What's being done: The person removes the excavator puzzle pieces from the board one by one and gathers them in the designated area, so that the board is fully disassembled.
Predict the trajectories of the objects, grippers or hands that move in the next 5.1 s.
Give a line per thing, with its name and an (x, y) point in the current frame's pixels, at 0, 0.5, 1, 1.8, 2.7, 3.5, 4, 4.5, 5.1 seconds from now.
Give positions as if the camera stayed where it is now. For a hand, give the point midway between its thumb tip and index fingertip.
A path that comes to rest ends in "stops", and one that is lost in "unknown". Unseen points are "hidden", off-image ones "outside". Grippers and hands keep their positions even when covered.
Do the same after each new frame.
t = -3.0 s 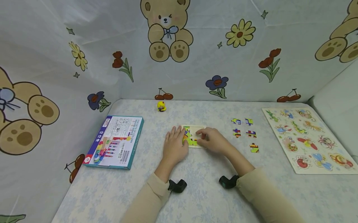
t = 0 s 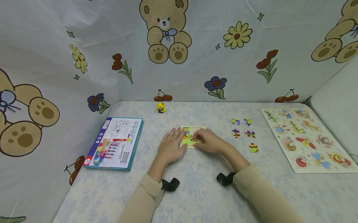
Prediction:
green puzzle piece with red patch: (192, 142) (193, 142) (195, 141) (233, 145) hidden (236, 146) stops
right hand: (196, 144) (195, 143) (199, 142) (236, 145) (223, 139) (191, 133) (190, 133) (189, 132) (187, 129)

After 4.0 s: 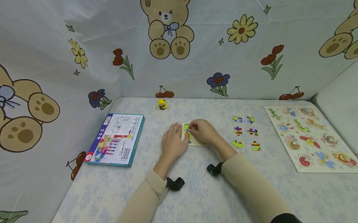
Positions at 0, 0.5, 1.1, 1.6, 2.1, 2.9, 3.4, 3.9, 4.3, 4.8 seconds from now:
green corner puzzle piece with blue patch: (187, 127) (187, 127) (187, 125) (191, 121) (218, 115) (226, 117) stops
right hand: (191, 130) (190, 130) (188, 127) (192, 122) (220, 116) (229, 117) (216, 116) (192, 130) (190, 133) (189, 133)

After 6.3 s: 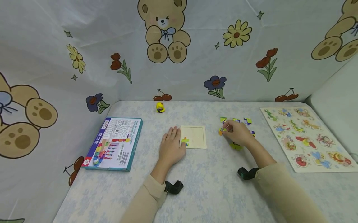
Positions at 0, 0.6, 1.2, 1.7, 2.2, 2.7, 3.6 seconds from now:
lime corner puzzle piece with orange tab: (185, 141) (185, 141) (185, 141) (185, 141) (184, 142) (184, 139) (215, 139)
right hand: (226, 131) (223, 129) (203, 132) (192, 137) (187, 141) (185, 140) (216, 139)

